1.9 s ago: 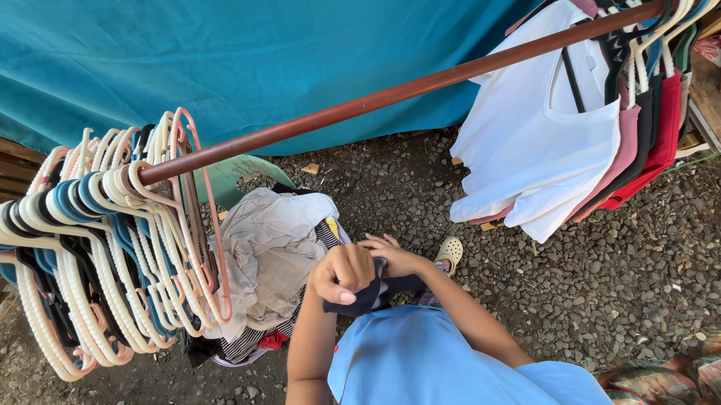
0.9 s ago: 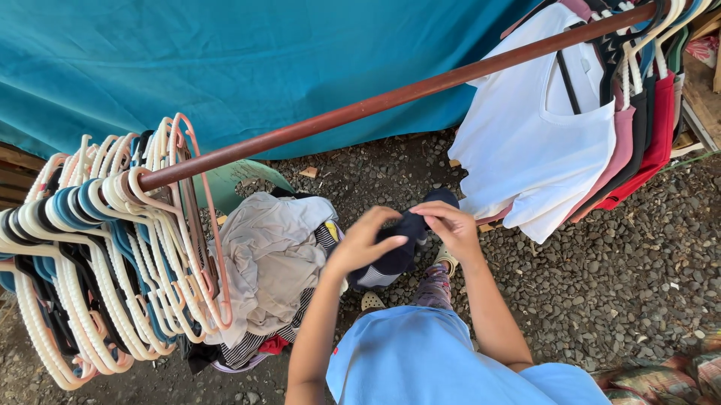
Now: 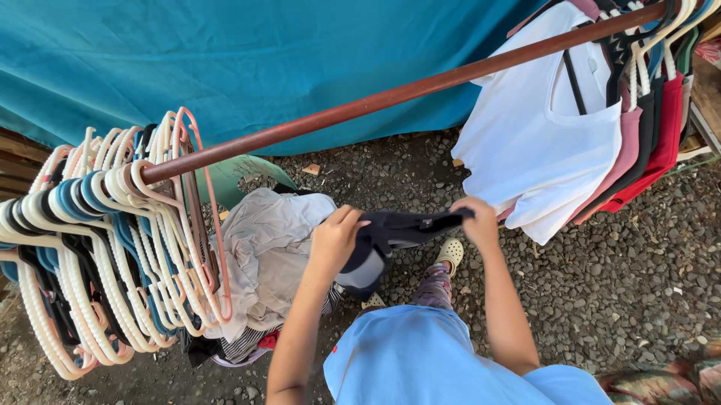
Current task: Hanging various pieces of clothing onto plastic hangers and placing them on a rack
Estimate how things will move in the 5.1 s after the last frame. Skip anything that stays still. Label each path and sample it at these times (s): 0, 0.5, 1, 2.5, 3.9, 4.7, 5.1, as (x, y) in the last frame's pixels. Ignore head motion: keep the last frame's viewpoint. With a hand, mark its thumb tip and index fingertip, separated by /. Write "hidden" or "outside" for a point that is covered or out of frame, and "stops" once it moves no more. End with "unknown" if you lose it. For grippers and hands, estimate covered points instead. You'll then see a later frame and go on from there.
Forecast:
navy shirt with grey stripe: (383, 236) (421, 219) (427, 200) (445, 174) (308, 267) (308, 278) (314, 274)
white and pink plastic hanger: (198, 225) (198, 225) (198, 225) (198, 225) (198, 225) (208, 236) (207, 233)
left hand: (366, 220)/(361, 218) (357, 213)/(351, 209) (337, 184)/(344, 186) (383, 196)/(368, 200) (286, 300)/(278, 264) (284, 305)/(283, 276) (291, 300)/(289, 265)
right hand: (465, 216)/(451, 210) (508, 163)/(504, 165) (500, 158)/(513, 162) (509, 124)/(510, 131) (221, 238)/(216, 229) (192, 236)/(199, 238) (194, 222)/(204, 230)

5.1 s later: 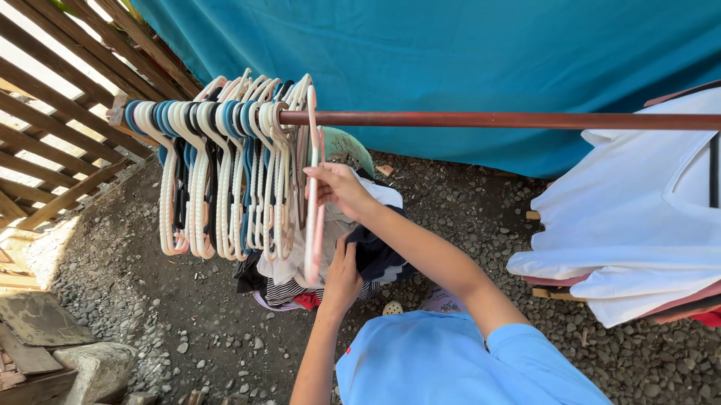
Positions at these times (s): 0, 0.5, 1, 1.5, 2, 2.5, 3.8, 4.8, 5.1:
navy shirt with grey stripe: (379, 254) (410, 238) (446, 231) (469, 226) (485, 232) (470, 208) (493, 261) (504, 242) (500, 241)
white and pink plastic hanger: (314, 180) (437, 198) (603, 236) (660, 276) (614, 255) (570, 244) (615, 213) (523, 220) (521, 221)
left hand: (350, 268)/(361, 237) (379, 246)/(398, 223) (419, 229)/(441, 207) (443, 211)/(464, 194) (468, 216)/(487, 199) (510, 231)/(533, 222) (555, 215)/(577, 210) (488, 220)/(500, 221) (478, 224)/(496, 221)
right hand: (305, 168)/(308, 178) (458, 218)/(448, 222) (665, 270)/(652, 267) outside/(713, 304) (656, 274)/(651, 284) (587, 267)/(584, 271) (517, 225)/(514, 219) (610, 235)/(594, 227) (608, 238)/(582, 222)

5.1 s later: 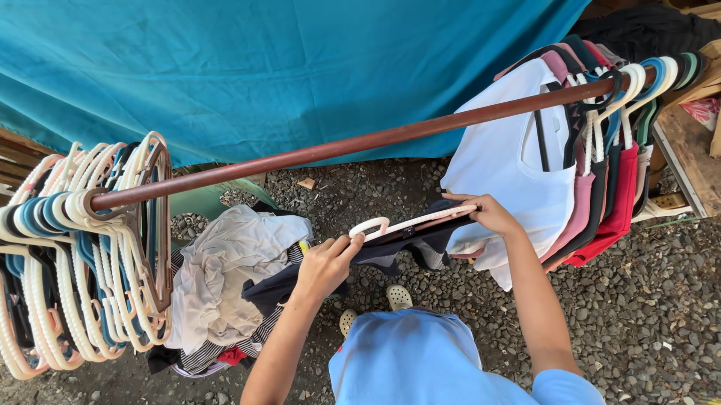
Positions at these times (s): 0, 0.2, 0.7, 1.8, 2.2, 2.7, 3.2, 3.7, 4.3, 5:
navy shirt with grey stripe: (374, 254) (376, 254) (381, 255) (387, 239) (393, 239) (393, 248) (387, 247) (391, 248) (386, 239) (401, 229)
white and pink plastic hanger: (383, 232) (385, 231) (385, 233) (360, 221) (368, 228) (388, 223) (424, 216) (432, 213) (454, 204) (428, 204)
left hand: (342, 248)/(358, 241) (345, 247)/(359, 240) (346, 250)/(358, 244) (335, 229)/(343, 228) (336, 236)/(348, 239) (363, 242)/(359, 224) (331, 246)/(332, 230) (273, 230)/(285, 237) (250, 245)/(258, 245) (279, 223)/(265, 209)
right hand: (471, 219)/(446, 212) (466, 219)/(442, 210) (468, 224)/(443, 217) (479, 198)/(482, 198) (481, 179)/(483, 183) (421, 215)/(422, 209) (408, 222)/(413, 212) (428, 211)/(436, 214) (452, 193)/(455, 198) (430, 201)/(436, 202)

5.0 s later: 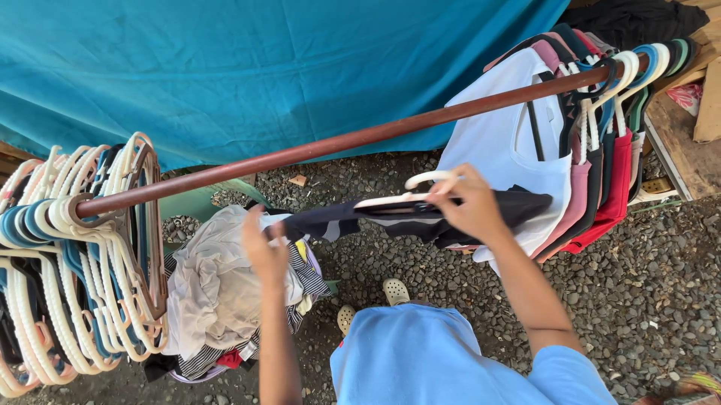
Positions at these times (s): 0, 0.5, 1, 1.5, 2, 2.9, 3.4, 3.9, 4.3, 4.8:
navy shirt with grey stripe: (400, 222) (386, 238) (364, 227) (359, 225) (385, 239) (392, 186) (415, 189) (458, 172) (508, 156) (509, 161)
white and pink plastic hanger: (426, 196) (401, 213) (346, 200) (342, 201) (395, 213) (405, 144) (420, 145) (508, 115) (571, 100) (571, 103)
left hand: (275, 220)/(260, 206) (371, 220)/(366, 219) (320, 210)/(317, 210) (315, 211)/(312, 212) (369, 209)/(365, 207) (393, 226)/(394, 208) (435, 232)/(426, 197) (447, 231)/(447, 208) (450, 228)/(452, 209) (441, 232)/(440, 216)
right hand: (429, 193)/(435, 193) (423, 218)/(424, 194) (468, 195)/(470, 173) (475, 197)/(482, 183) (450, 233)/(447, 227) (429, 208)/(434, 203) (434, 227)/(440, 207) (490, 205)/(501, 191) (546, 187)/(561, 175) (526, 229)/(558, 227)

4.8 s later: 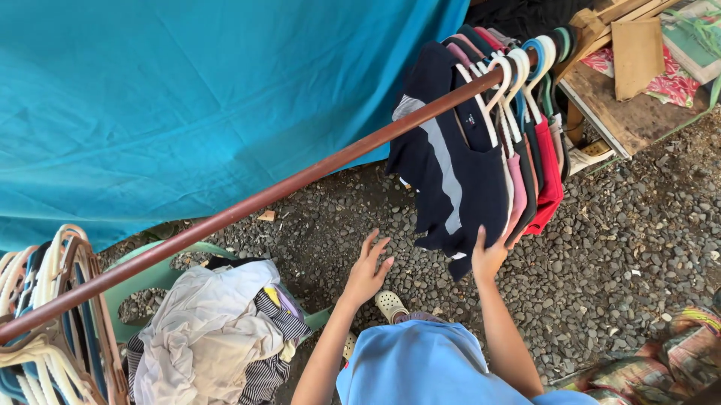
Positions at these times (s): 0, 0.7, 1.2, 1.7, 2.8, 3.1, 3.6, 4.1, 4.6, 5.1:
white garment: (212, 292) (212, 292) (212, 292) (212, 292) (200, 345) (261, 311) (357, 268) (352, 290) (323, 305) (346, 300)
left hand: (392, 257)/(390, 239) (350, 291)/(346, 276) (297, 324)/(287, 313) (207, 376)/(194, 373) (305, 343)/(274, 326) (233, 344)/(202, 338) (274, 351)/(273, 334) (321, 319)/(327, 296) (321, 302)/(320, 276) (342, 302)/(317, 283)
right hand: (482, 226)/(510, 218) (425, 264)/(417, 263) (351, 275)/(345, 272) (338, 284)/(331, 280) (269, 332)/(272, 324) (314, 326)/(307, 309) (410, 246)/(420, 227) (376, 268)/(377, 255) (343, 312)/(346, 304) (348, 290)/(349, 296)

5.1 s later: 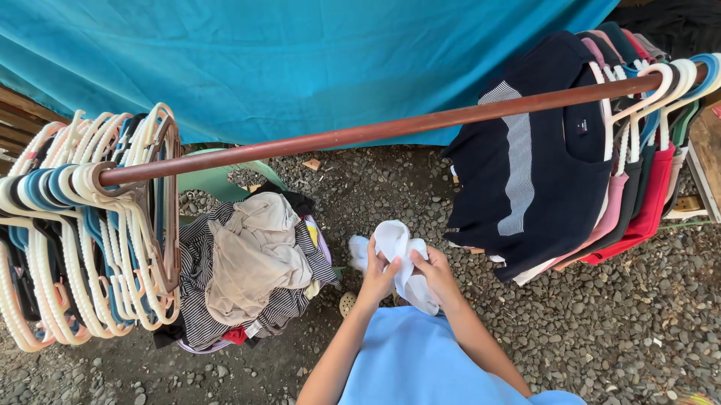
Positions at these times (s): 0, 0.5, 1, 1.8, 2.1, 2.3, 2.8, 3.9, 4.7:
white garment: (398, 259) (402, 257) (394, 263) (401, 265) (415, 264) (421, 264) (422, 256) (398, 252) (406, 252)
left hand: (399, 258)/(375, 234) (381, 245)/(386, 244) (387, 240)/(394, 240) (381, 233)/(384, 224) (404, 238)/(403, 220) (416, 249)/(418, 244) (407, 240)/(404, 257) (369, 211)/(361, 199) (408, 243)/(402, 234)
right hand: (408, 249)/(405, 255) (405, 254)/(405, 263) (395, 264)/(398, 247) (436, 233)/(429, 238) (433, 227)/(423, 223) (433, 230)/(423, 222) (465, 209)/(460, 207) (437, 236)/(432, 241) (443, 233)/(439, 239)

